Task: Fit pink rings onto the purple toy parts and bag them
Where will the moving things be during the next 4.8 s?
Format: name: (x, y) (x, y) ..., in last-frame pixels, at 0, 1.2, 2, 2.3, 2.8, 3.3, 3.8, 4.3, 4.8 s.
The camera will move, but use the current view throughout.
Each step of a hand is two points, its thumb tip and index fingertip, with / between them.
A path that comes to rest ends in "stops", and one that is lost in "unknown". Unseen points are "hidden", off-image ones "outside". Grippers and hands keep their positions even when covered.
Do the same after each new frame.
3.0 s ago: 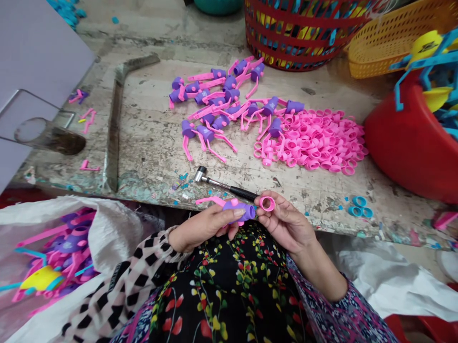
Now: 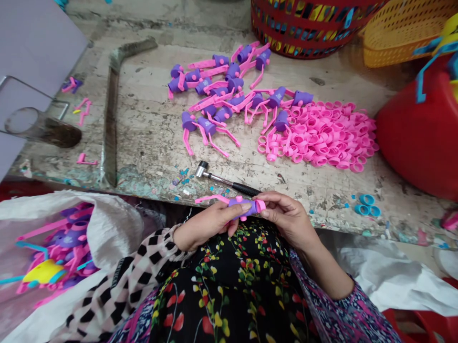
purple toy body with pink legs: (242, 207) (241, 205) (242, 214) (242, 214) (242, 216) (242, 219) (244, 210) (240, 205) (243, 212)
pink plastic ring: (260, 205) (256, 206) (258, 213) (256, 214) (256, 217) (257, 219) (257, 209) hidden hidden
left hand: (251, 203)/(242, 226) (252, 204)/(241, 222) (246, 206)/(241, 229) (243, 198)/(240, 228) (245, 195)/(242, 230) (246, 200)/(239, 234) (243, 197)/(237, 224) (243, 198)/(242, 211) (248, 197)/(237, 224)
right hand: (260, 212)/(259, 199) (254, 209)/(253, 200) (252, 222)/(253, 205) (249, 226)/(249, 206) (251, 224)/(247, 213) (251, 227)/(248, 215) (252, 215)/(254, 204) (252, 196)/(245, 181) (250, 204)/(243, 182)

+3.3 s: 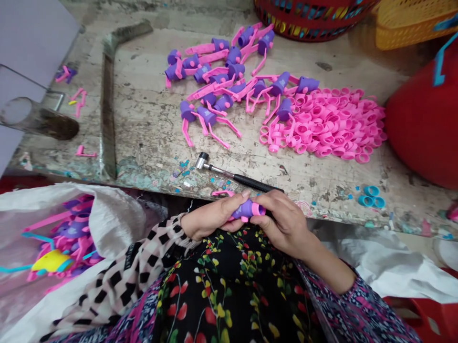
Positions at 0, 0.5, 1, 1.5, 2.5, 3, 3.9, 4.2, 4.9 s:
purple toy body with pink legs: (243, 210) (245, 200) (241, 196) (244, 202) (242, 200) (241, 203) (215, 215) (208, 227) (230, 251)
pink plastic ring: (258, 210) (259, 199) hidden hidden (256, 199) (255, 202) (228, 215) (220, 234) (242, 259)
left hand: (247, 191)/(241, 224) (245, 188)/(238, 215) (244, 189)/(243, 202) (249, 188)/(238, 214) (243, 184)/(240, 218) (240, 187)/(241, 213) (214, 201)/(216, 228) (216, 213)/(214, 236) (238, 239)/(245, 240)
right hand: (253, 218)/(249, 205) (253, 205)/(255, 195) (254, 186)/(246, 171) (251, 195)/(244, 172) (295, 183)/(263, 177) (263, 210)/(258, 193) (233, 202)/(218, 193) (222, 183)/(198, 189) (237, 212)/(221, 217)

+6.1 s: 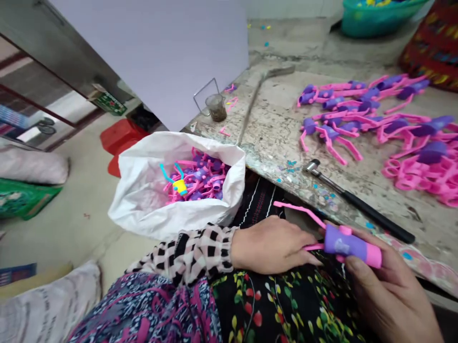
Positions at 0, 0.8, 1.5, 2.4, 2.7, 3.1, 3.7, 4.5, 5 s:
purple toy body with pink legs: (309, 127) (309, 127) (309, 127) (309, 127) (309, 127) (305, 117) (361, 231) (425, 252) (373, 253)
left hand: (330, 267)/(313, 255) (209, 234)/(198, 236) (203, 166)/(195, 159) (209, 157)/(202, 164) (303, 148)/(289, 154) (300, 139)/(293, 136) (316, 214)/(303, 215) (388, 211)/(382, 209) (404, 253)/(369, 260)
right hand: (346, 256)/(343, 227) (298, 245)/(290, 235) (301, 246)/(292, 237) (310, 242)/(298, 234) (309, 247)/(297, 237) (321, 251)/(308, 239) (376, 251)/(375, 222) (422, 272)/outside (364, 279)/(362, 270)

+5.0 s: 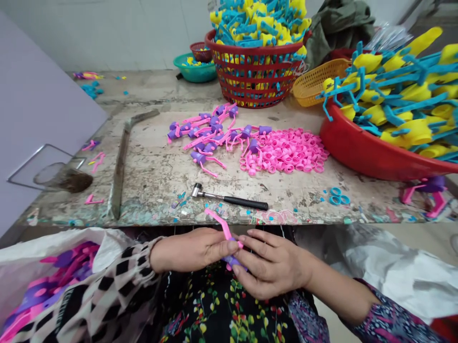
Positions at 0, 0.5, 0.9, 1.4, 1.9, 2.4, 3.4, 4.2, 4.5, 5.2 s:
purple toy body with pink legs: (232, 255) (226, 209) (218, 200) (205, 212) (211, 240) (230, 254) stops
pink plastic ring: hidden (252, 172) (244, 185) (223, 231) (242, 239) (253, 245) (250, 244) (250, 243) (247, 244) (249, 248)
left hand: (239, 245)/(239, 258) (223, 201)/(232, 216) (215, 197)/(227, 210) (227, 228)/(226, 214) (213, 236)/(230, 244) (232, 254)/(241, 265) (229, 249)/(235, 263) stops
right hand: (243, 276)/(235, 273) (257, 176)/(253, 170) (248, 182)/(243, 181) (231, 232)/(221, 228) (241, 248)/(239, 233) (257, 250)/(251, 235) (254, 240)/(244, 237) (253, 238)/(249, 231) (253, 244)/(246, 234) (252, 243)/(247, 239)

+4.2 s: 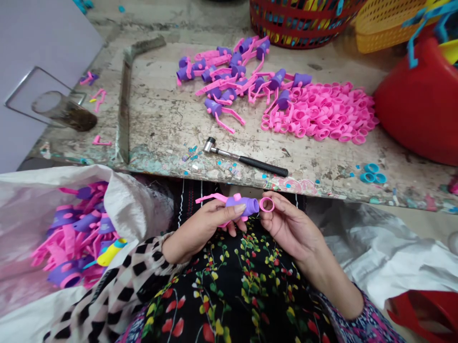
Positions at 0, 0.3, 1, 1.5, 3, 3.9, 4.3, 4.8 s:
pink plastic ring: (267, 204) (264, 205) (265, 209) (262, 208) (258, 208) (255, 208) (252, 207) (258, 208)
left hand: (245, 205)/(247, 220) (244, 205)/(245, 219) (245, 208)/(246, 222) (249, 208)/(246, 223) (247, 207)/(242, 219) (246, 208)/(236, 217) (246, 209)/(236, 217) (246, 203)/(247, 222)
right hand: (271, 200)/(266, 193) (271, 205)/(263, 194) (270, 204)/(263, 200) (267, 208)/(261, 197) (261, 209)/(257, 201) (256, 210)/(255, 202) (251, 209)/(252, 201) (254, 216)/(255, 200)

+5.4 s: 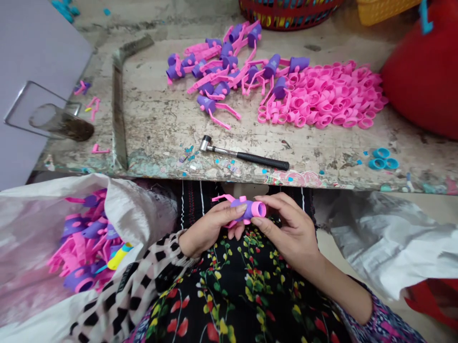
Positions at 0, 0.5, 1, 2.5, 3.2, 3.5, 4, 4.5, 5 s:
purple toy body with pink legs: (243, 211) (242, 212) (243, 212) (246, 222) (245, 215) (234, 203) (234, 204) (244, 209) (244, 203)
pink plastic ring: (258, 210) (256, 211) (256, 212) (259, 227) (259, 221) (246, 205) (245, 205) (256, 213) (254, 210)
left hand: (247, 203)/(249, 224) (242, 196)/(246, 230) (245, 196)/(247, 221) (248, 212)/(238, 215) (246, 203)/(242, 220) (231, 188)/(230, 221) (232, 187)/(231, 219) (244, 196)/(244, 211) (250, 197)/(232, 202)
right hand: (255, 216)/(253, 201) (252, 218)/(250, 209) (252, 218)/(251, 211) (255, 187)/(235, 192) (260, 180)/(237, 190) (263, 181)/(243, 189) (261, 181)/(243, 191) (258, 174)/(234, 181) (254, 177)/(240, 181)

